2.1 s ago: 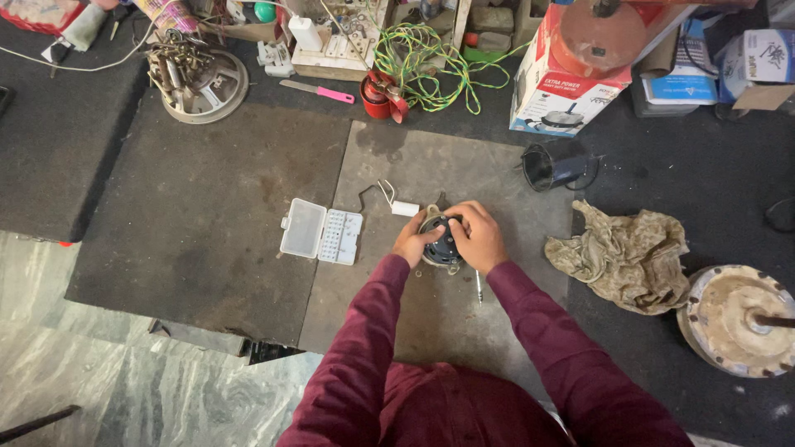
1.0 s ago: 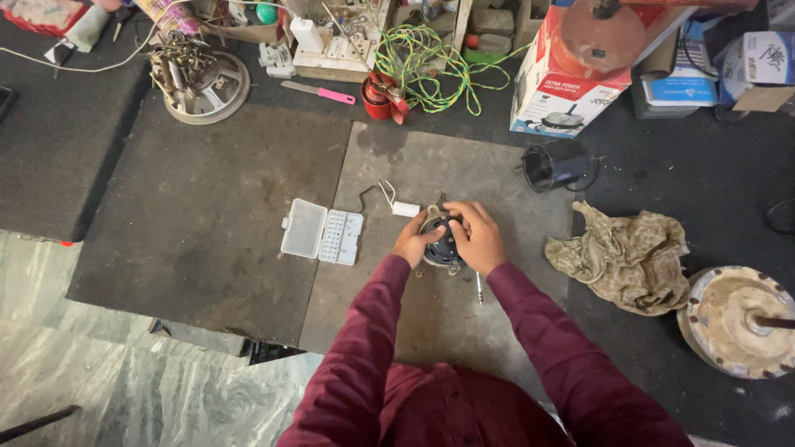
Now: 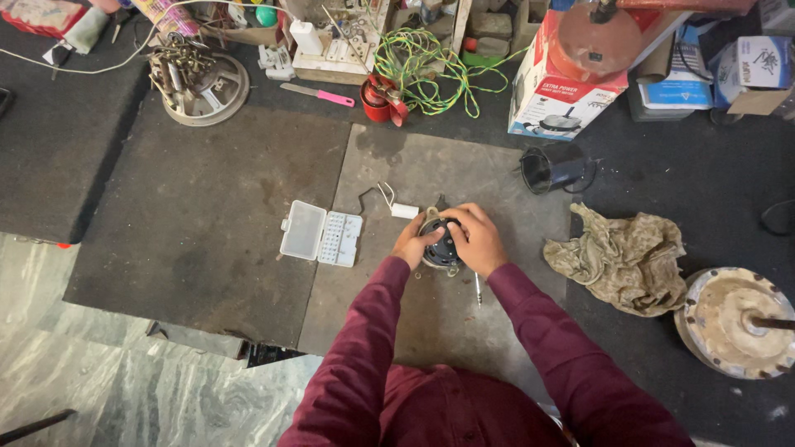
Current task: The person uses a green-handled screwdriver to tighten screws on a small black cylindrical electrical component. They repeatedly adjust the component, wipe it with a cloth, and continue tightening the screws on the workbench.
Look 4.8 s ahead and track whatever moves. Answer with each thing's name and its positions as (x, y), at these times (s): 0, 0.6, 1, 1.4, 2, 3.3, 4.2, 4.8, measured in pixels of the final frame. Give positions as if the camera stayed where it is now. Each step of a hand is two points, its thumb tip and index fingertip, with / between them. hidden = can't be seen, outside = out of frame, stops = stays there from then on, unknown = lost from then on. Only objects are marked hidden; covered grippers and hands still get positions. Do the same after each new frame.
right hand: (452, 227)/(447, 215) (453, 226)/(447, 209) (452, 225)/(447, 215) (452, 226)/(449, 213) (451, 227)/(449, 214) (452, 223)/(449, 215) (454, 217)/(464, 215) (452, 218)/(461, 217)

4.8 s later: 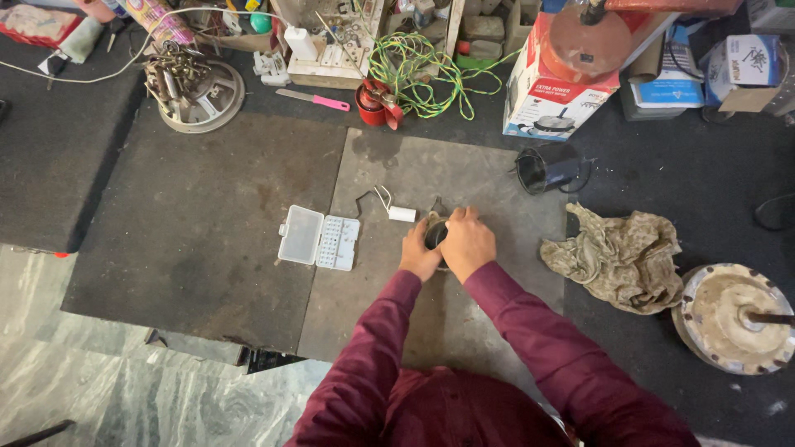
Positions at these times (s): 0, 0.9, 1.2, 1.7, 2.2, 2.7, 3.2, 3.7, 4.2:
small black cylindrical motor: (441, 242) (461, 258) (454, 262) (458, 261) (461, 261) stops
dirty beige cloth: (616, 257) (575, 242) (553, 232) (559, 231) stops
left hand: (448, 244)/(427, 218) (463, 269)/(454, 226) (461, 273)/(451, 233) (460, 277)/(454, 234) (463, 279)/(458, 230) (468, 272)/(455, 227) (465, 269)/(457, 222) (460, 278)/(455, 225) (465, 282)/(459, 227)
right hand: (447, 223)/(457, 221) (510, 235)/(511, 225) (456, 245)/(465, 235) (485, 237)/(493, 220) (482, 241)/(480, 224) (470, 236)/(464, 219) (477, 239)/(478, 222) (486, 247)/(489, 232) (481, 247)/(488, 230)

